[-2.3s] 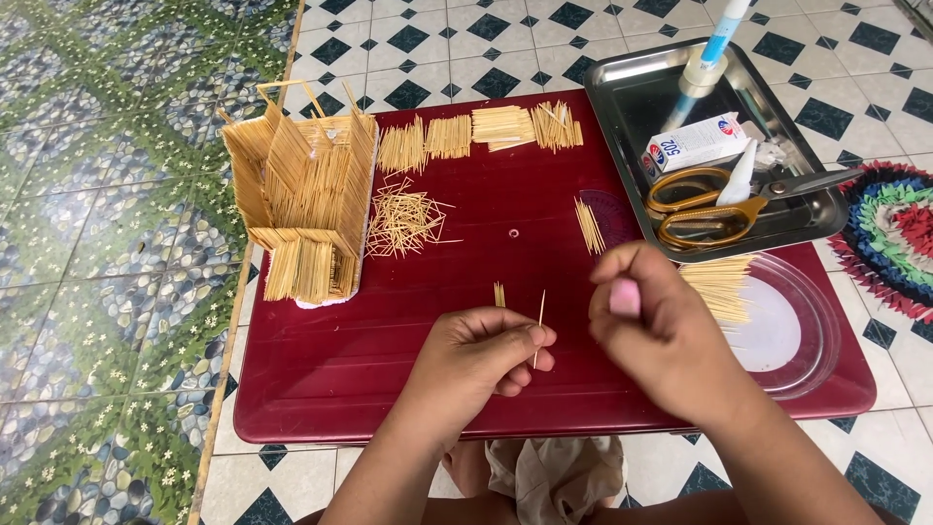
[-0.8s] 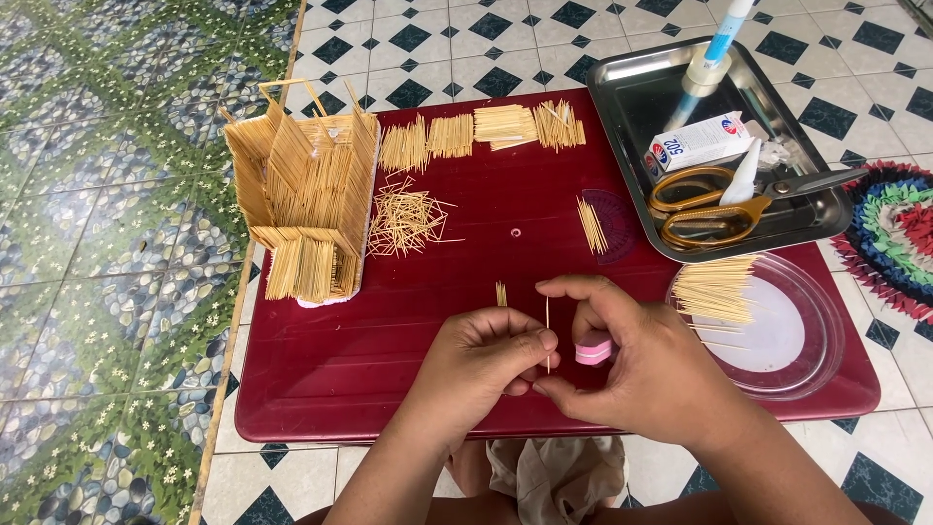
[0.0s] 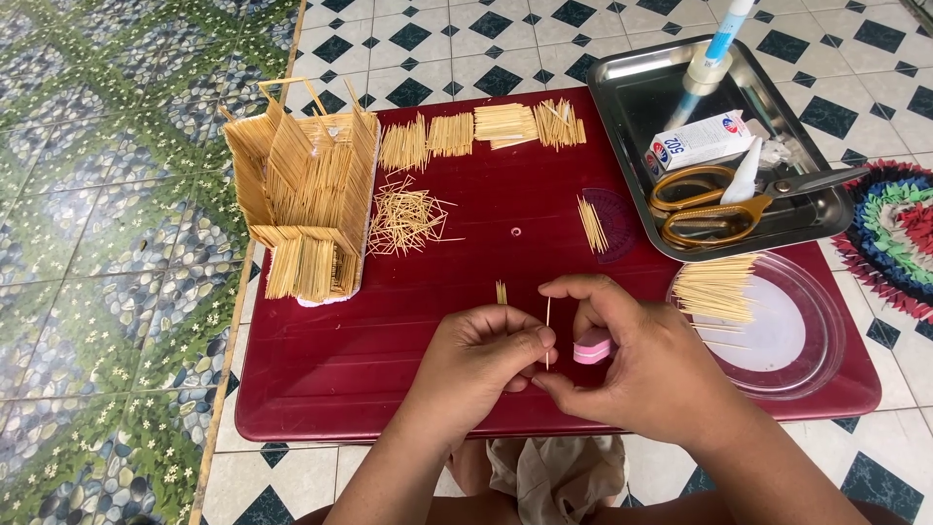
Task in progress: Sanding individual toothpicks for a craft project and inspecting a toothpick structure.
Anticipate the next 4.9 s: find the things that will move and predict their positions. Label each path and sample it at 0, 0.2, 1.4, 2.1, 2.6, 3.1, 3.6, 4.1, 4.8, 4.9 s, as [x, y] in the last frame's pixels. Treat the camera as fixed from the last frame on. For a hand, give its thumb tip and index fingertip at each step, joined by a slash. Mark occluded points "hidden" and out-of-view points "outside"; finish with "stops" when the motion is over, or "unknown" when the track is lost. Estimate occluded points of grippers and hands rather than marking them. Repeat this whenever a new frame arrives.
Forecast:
pink nail file: [592, 349] [589, 347] [592, 347] [599, 342] [593, 347] [592, 347] [591, 346] [592, 346] [604, 342] [617, 341]
left hand: [547, 337]/[550, 344] [548, 339]/[552, 344] [548, 337]/[551, 345] [539, 333]/[545, 337] [541, 335]/[552, 342] [549, 341]/[544, 347] [540, 336]/[550, 340] [547, 339]/[548, 343] [539, 339]/[547, 337] [533, 332]/[540, 325]
right hand: [551, 391]/[552, 289] [548, 388]/[551, 290] [550, 387]/[555, 288] [549, 390]/[559, 277] [548, 389]/[550, 287] [550, 388]/[551, 285] [547, 386]/[552, 284] [550, 386]/[552, 284] [557, 376]/[559, 291] [572, 346]/[570, 318]

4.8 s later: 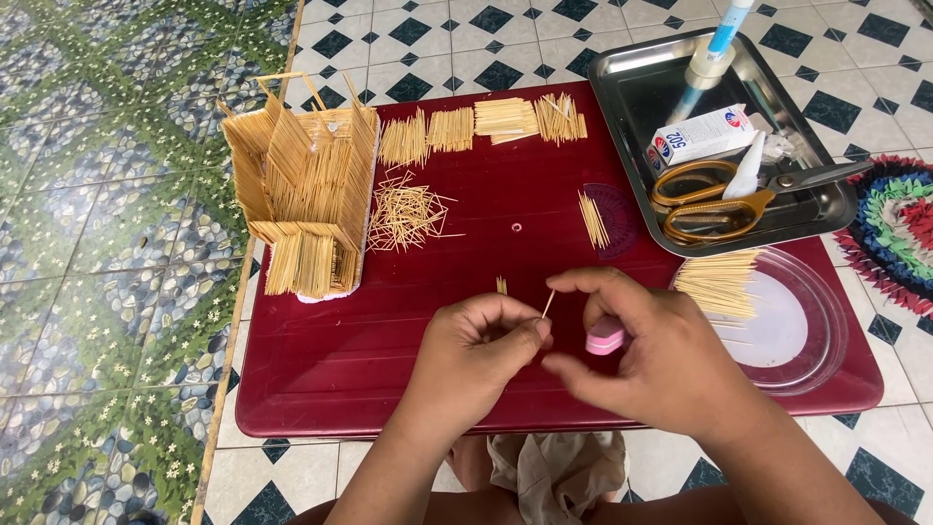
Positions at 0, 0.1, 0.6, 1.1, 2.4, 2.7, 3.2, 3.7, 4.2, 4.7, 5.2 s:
pink nail file: [605, 337] [618, 336] [603, 264] [591, 268] [588, 266] [754, 269] [744, 275] [736, 273] [728, 263] [587, 296] [567, 318]
wooden toothpick: [544, 312] [545, 313] [563, 265] [576, 228] hidden hidden hidden hidden hidden hidden hidden
wooden toothpick: hidden hidden hidden hidden hidden hidden hidden hidden [681, 265] [524, 301] [548, 300]
left hand: [539, 334]/[548, 332] [533, 328]/[540, 320] [528, 316]/[524, 291] [527, 317]/[525, 293] [525, 320]/[525, 301] [522, 315]/[525, 295] [516, 312]/[517, 291] [518, 312]/[522, 294] [519, 310]/[522, 288] [523, 305]/[533, 304] [545, 332]/[545, 324]
right hand: [557, 371]/[559, 286] [573, 342]/[571, 313] [606, 243]/[612, 240] [598, 259]/[605, 246] [596, 269]/[595, 219] [737, 301]/[761, 279] [736, 295]/[744, 290] [732, 291]/[739, 284] [709, 285]/[715, 273] [570, 314]/[553, 294] [584, 329]/[562, 339]

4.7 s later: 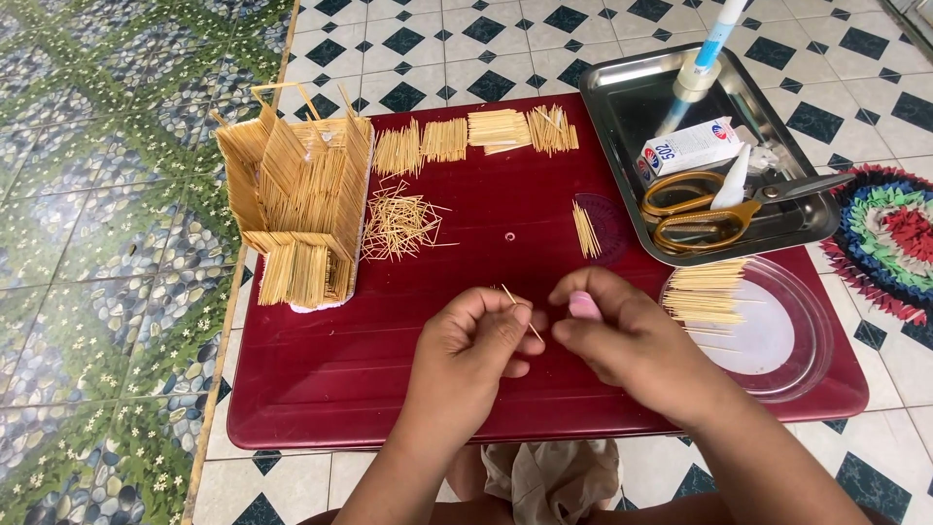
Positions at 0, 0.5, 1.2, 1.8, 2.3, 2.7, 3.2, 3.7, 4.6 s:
pink nail file: [585, 308] [565, 330] [576, 311] [594, 284] [600, 279] [586, 307] [562, 328] stops
wooden toothpick: [522, 312] [546, 311] [543, 330] [546, 331] [546, 329] [543, 328] [545, 313] [544, 316] [543, 331]
left hand: [521, 317]/[531, 315] [543, 343]/[543, 335] [540, 352]/[546, 351] [540, 348]/[554, 352] [545, 353]/[550, 351] [535, 345]/[539, 345] [544, 350]/[548, 349] [539, 346]/[549, 347] [544, 352]/[544, 348]
right hand: [568, 325]/[551, 306] [581, 340]/[560, 350] [567, 323]/[557, 334] [581, 289]/[582, 318] [586, 285]/[578, 302] [582, 319]/[562, 324] [574, 334]/[551, 349] [576, 338]/[558, 352] [577, 333]/[558, 346]

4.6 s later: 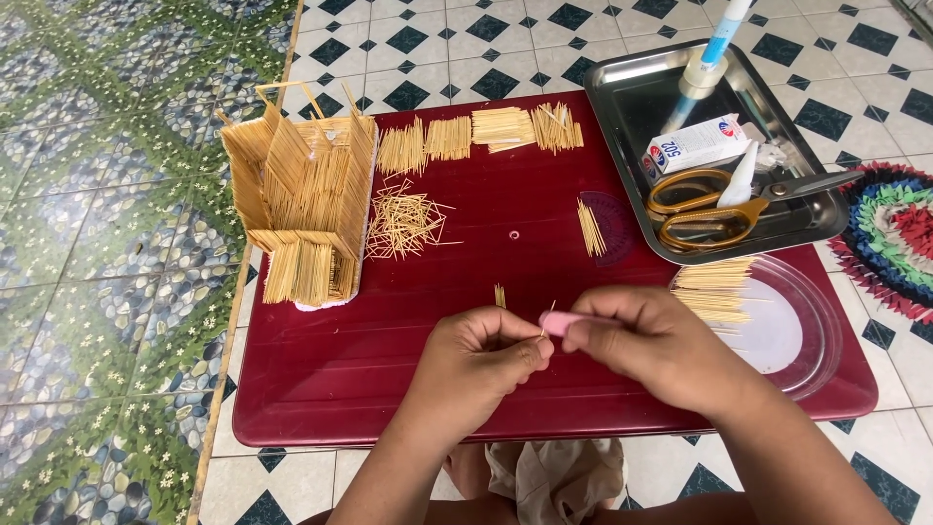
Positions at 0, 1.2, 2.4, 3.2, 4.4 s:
pink nail file: [569, 324] [590, 324] [586, 332] stops
left hand: [545, 352]/[545, 348] [543, 332]/[550, 335] [542, 333]/[553, 339] [543, 337]/[553, 344] [548, 341]/[543, 344]
right hand: [578, 333]/[559, 346] [550, 381]/[550, 285] stops

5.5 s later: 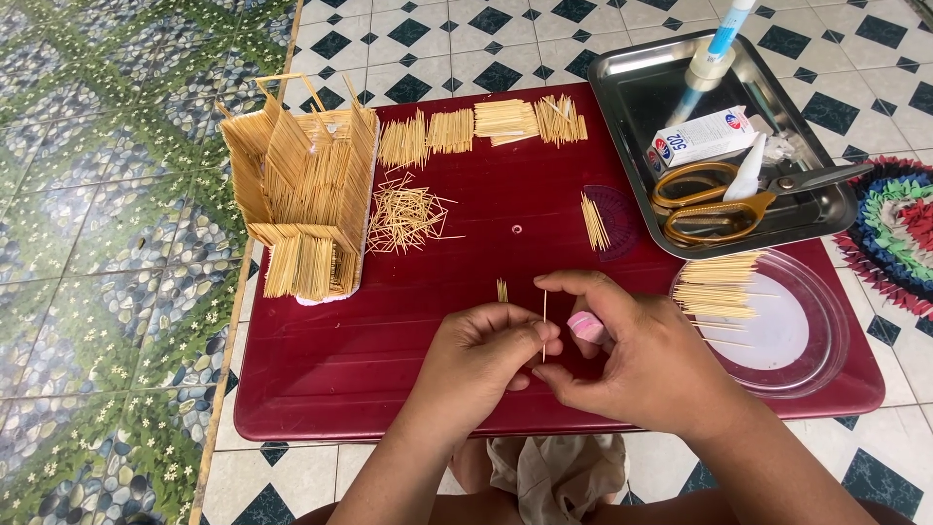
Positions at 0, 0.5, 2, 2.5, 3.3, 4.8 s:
pink nail file: [588, 327] [588, 327] [586, 326] [583, 329] [583, 326] [624, 259]
left hand: [542, 330]/[553, 335] [544, 331]/[548, 338] [540, 328]/[544, 332] [548, 332]/[546, 337] [545, 332]/[548, 335] [511, 297]/[520, 293]
right hand: [557, 381]/[550, 282] [553, 382]/[549, 282] [547, 386]/[546, 278] [548, 382]/[545, 282] [552, 379]/[546, 280] [624, 258]/[639, 258]

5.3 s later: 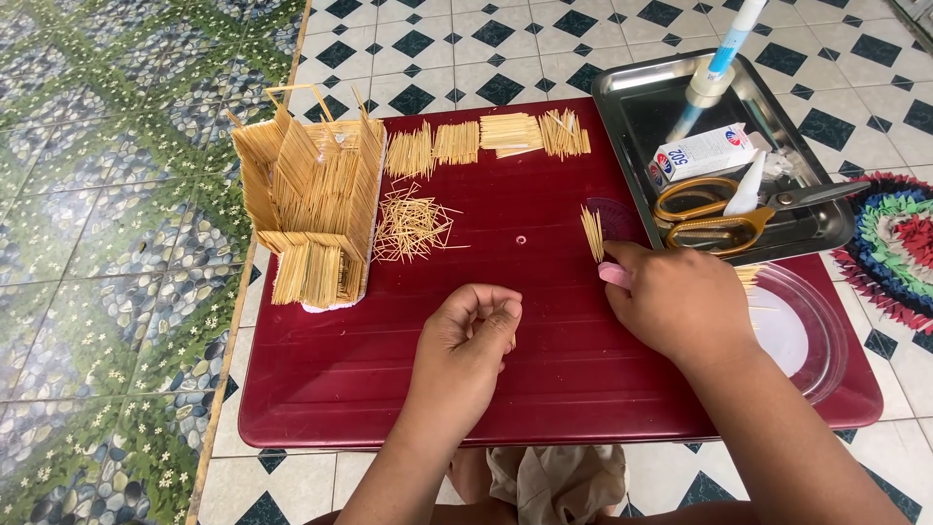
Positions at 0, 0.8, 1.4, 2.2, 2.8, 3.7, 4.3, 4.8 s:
pink nail file: [615, 276] [615, 305] [610, 308] stops
toothpick house model: [315, 201] [315, 201] [315, 201] [315, 201] [315, 201] [306, 203] [306, 216] [306, 222]
left hand: [512, 310]/[521, 304] [508, 354]/[490, 296] [522, 353]/[498, 283] [520, 347]/[488, 277] [335, 239]/[225, 222] [335, 241]/[207, 221] [320, 260]/[203, 225] [232, 301]/[270, 305]
right hand: [623, 279]/[622, 248] [616, 322]/[613, 308] [614, 327]/[605, 306] [609, 327]/[599, 307] [608, 324]/[604, 298] stops

